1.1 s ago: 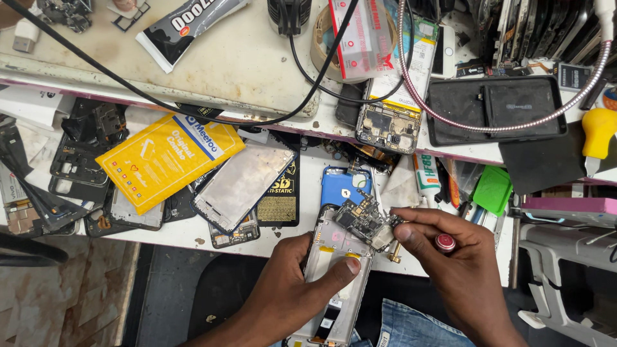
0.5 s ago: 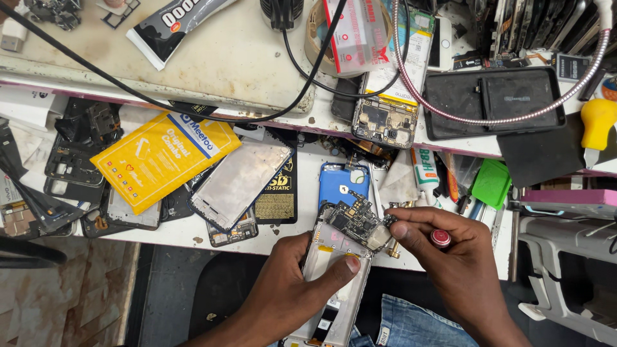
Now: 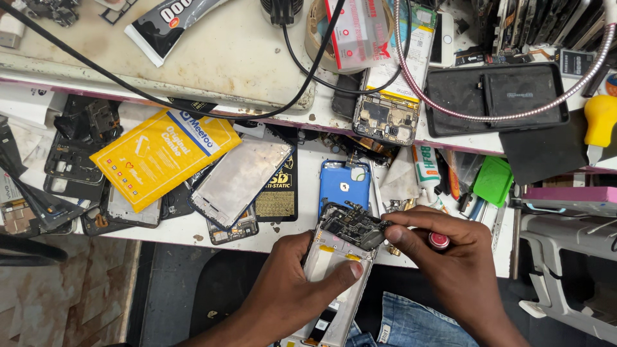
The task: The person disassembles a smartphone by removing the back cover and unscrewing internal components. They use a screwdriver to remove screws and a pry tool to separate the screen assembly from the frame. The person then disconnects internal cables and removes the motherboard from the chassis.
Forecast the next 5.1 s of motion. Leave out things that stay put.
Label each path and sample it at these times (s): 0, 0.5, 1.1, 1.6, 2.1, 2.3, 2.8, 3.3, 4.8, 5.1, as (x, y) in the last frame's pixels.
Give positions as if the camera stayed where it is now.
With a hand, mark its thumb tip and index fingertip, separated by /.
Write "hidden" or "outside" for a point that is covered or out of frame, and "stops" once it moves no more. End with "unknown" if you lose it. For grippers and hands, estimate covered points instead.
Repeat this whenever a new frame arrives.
open smartphone chassis: (332, 279) (330, 281) (329, 281) (328, 282) (328, 282) (329, 280) (330, 280) (330, 280) (340, 288) (342, 288)
black phone motherboard: (355, 226) (354, 231) (351, 233) (348, 236) (348, 236) (353, 232) (357, 224) (351, 232) (359, 246) (360, 247)
red-capped screwdriver: (439, 239) (438, 242) (435, 244) (433, 249) (430, 254) (436, 245) (441, 241) (433, 248) (411, 251) (414, 250)
left hand: (356, 268)/(354, 263) (354, 267)/(351, 263) (354, 267)/(351, 265) (354, 269)/(352, 263) (353, 268)/(354, 262) (354, 268)/(352, 263) (355, 268)/(353, 262) (356, 260)/(352, 266) (350, 254)/(358, 274) (340, 247)/(341, 282)
right hand: (393, 233)/(387, 217) (392, 234)/(386, 216) (389, 236)/(382, 219) (387, 241)/(379, 223) (388, 243)/(378, 223) (391, 237)/(383, 218) (395, 233)/(391, 214) (387, 239)/(380, 219) (373, 256)/(375, 253) (374, 257)/(375, 254)

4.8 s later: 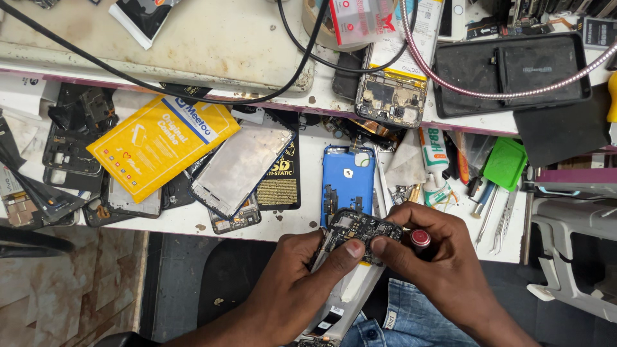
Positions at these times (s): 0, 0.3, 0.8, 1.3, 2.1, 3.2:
open smartphone chassis: (345, 278) (347, 277) (351, 277) (350, 285) (364, 283) (360, 289)
black phone motherboard: (365, 234) (366, 235) (369, 240) (368, 242) (377, 251) (373, 250)
red-capped screwdriver: (420, 239) (423, 238) (417, 238) (416, 247) (436, 255) (443, 267)
left hand: (355, 244)/(364, 264) (344, 236)/(346, 271) (348, 242)/(360, 257) (350, 246)/(356, 268) (365, 266)/(372, 270) (362, 266)/(368, 264)
right hand: (380, 244)/(382, 241) (381, 245)/(382, 242) (379, 247)/(383, 244) (372, 249)/(380, 242) (381, 262)/(400, 261) (384, 269)/(387, 263)

